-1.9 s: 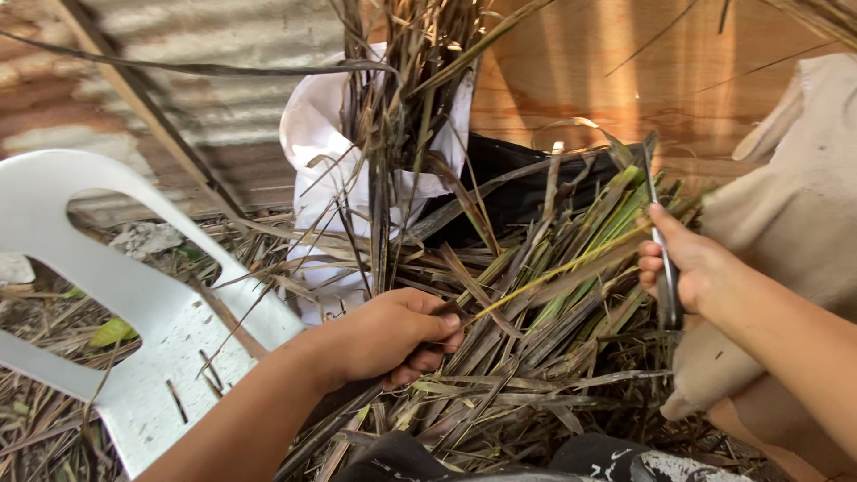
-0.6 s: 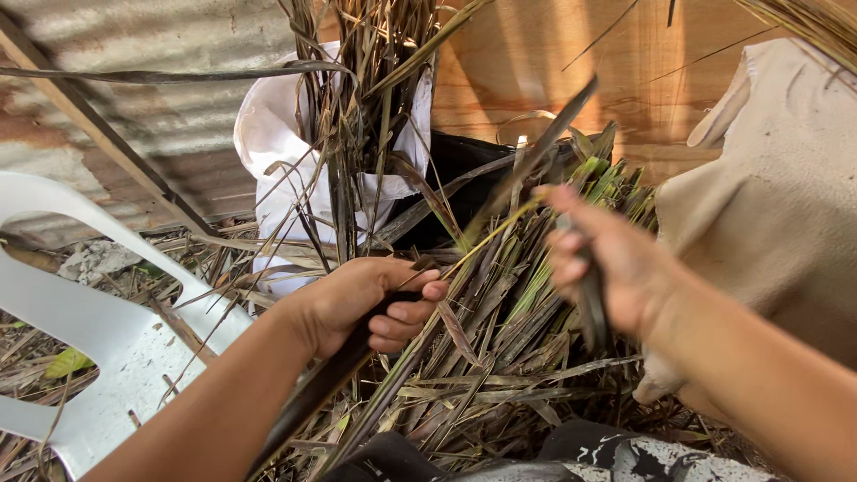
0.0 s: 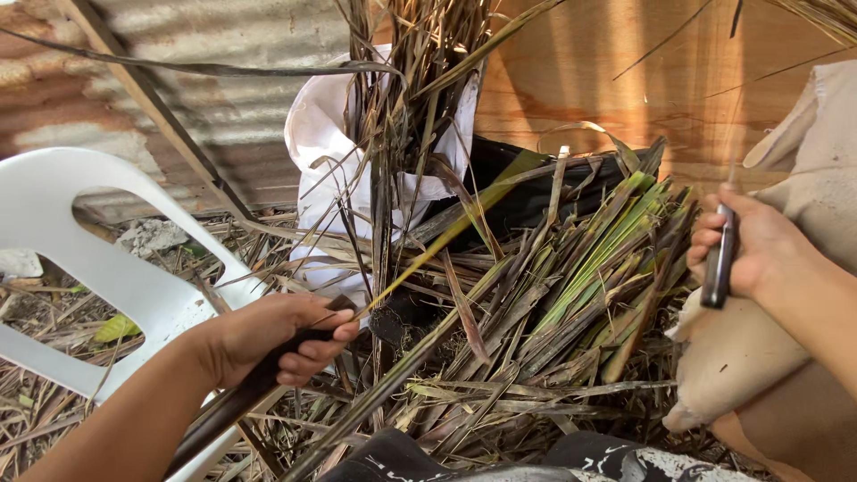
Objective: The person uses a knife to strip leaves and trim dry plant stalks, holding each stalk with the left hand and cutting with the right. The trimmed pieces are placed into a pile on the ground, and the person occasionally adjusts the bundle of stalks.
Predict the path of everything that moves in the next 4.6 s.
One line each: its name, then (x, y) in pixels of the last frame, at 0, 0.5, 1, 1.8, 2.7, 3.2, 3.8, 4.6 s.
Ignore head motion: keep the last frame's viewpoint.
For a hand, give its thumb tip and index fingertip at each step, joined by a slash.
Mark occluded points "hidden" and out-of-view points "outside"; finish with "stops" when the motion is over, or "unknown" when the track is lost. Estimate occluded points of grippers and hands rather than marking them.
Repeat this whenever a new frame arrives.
knife with dark handle: (727, 208) (518, 243) (583, 232) (590, 86) (531, 266) (446, 277) (440, 280) (687, 160)
dry palm leaf stalk with yellow midrib: (351, 319) (457, 271) (413, 321) (323, 301) (314, 327) (259, 341) (281, 224) (404, 233)
left hand: (353, 309)/(344, 333) (475, 254)/(467, 276) (466, 308)/(462, 308) outside (193, 396)/(188, 414) (284, 343)/(236, 342) (283, 263)/(274, 224) (382, 255)/(391, 257)
right hand: (706, 180)/(695, 200) (526, 220)/(502, 228) (563, 257)/(583, 197) (548, 125)/(580, 45) (522, 293)/(520, 231) (431, 308)/(436, 267) (411, 291)/(423, 253) (684, 109)/(660, 135)

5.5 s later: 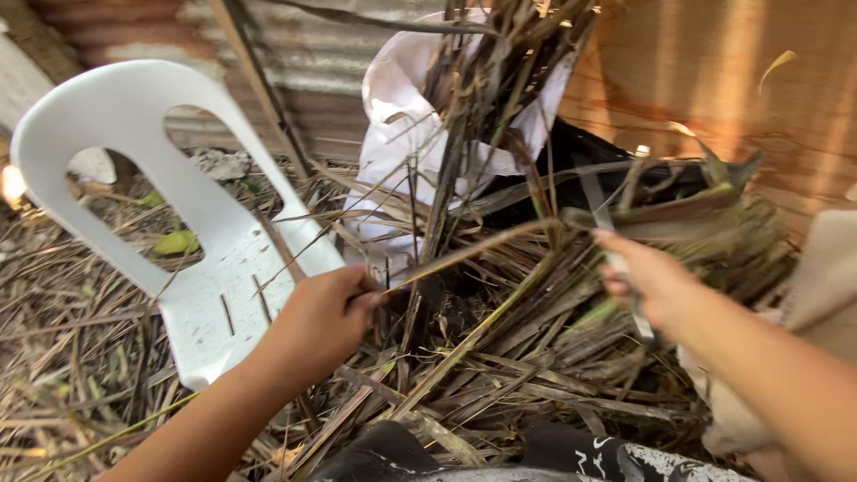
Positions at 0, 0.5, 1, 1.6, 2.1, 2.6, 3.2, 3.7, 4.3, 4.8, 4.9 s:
knife with dark handle: (612, 252) (519, 272) (612, 263) (613, 262) (619, 259) (537, 306) (536, 302) (637, 257) (605, 272) (636, 272) (590, 281)
dry palm leaf stalk with yellow midrib: (388, 291) (435, 279) (442, 304) (438, 303) (439, 298) (452, 309) (504, 284) (467, 304) (461, 301) stops
left hand: (382, 297)/(377, 301) (433, 279)/(430, 277) (436, 300)/(433, 304) (431, 301)/(427, 317) (433, 297)/(435, 312) (443, 304)/(446, 322) (507, 287)/(494, 293) (469, 303)/(458, 332) (462, 302)/(455, 331) (458, 304)/(452, 307) (463, 300)/(457, 304)
right hand: (594, 236)/(593, 253) (500, 248)/(492, 268) (591, 232)/(586, 251) (593, 236)/(584, 250) (605, 234)/(599, 247) (548, 283)/(531, 294) (537, 276)/(527, 287) (623, 234)/(614, 246) (595, 247)/(574, 261) (629, 246)/(609, 258) (601, 264)/(577, 275)

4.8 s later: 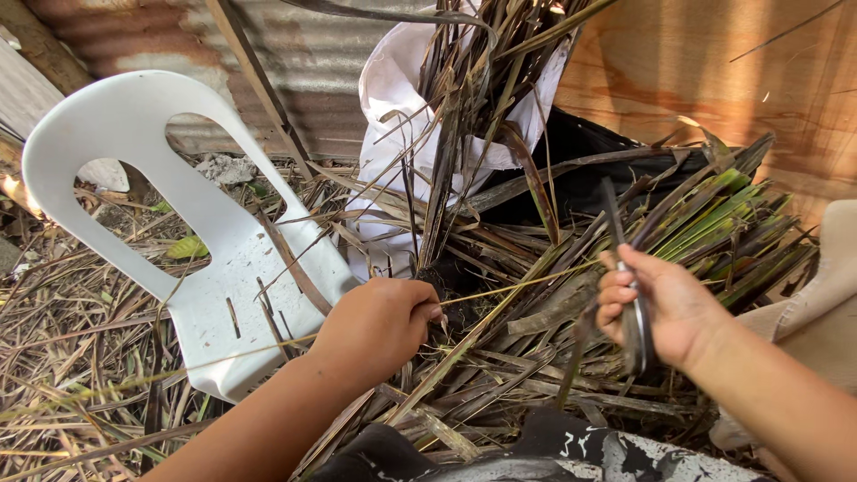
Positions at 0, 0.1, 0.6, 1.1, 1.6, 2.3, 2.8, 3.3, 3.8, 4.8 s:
knife with dark handle: (624, 272) (575, 283) (627, 247) (623, 230) (572, 289) (563, 296) (802, 263) (606, 216) outside outside
dry palm leaf stalk with yellow midrib: (439, 304) (444, 302) (430, 312) (480, 285) (449, 292) (473, 266) (482, 221) (570, 202) (676, 80) outside
left hand: (436, 311)/(432, 314) (441, 307)/(437, 310) (427, 311)/(416, 310) (475, 291)/(463, 306) (446, 297)/(443, 318) (465, 275)/(468, 273) (466, 220)/(474, 224) (619, 20)/(642, 41) outside (788, 177)/(812, 194)
right hand: (615, 246)/(596, 258) (585, 265)/(562, 277) (616, 222)/(616, 238) (628, 205)/(626, 223) (583, 267)/(562, 281) (581, 267)/(566, 278) (800, 223)/(793, 242) (559, 214)/(600, 189) outside outside

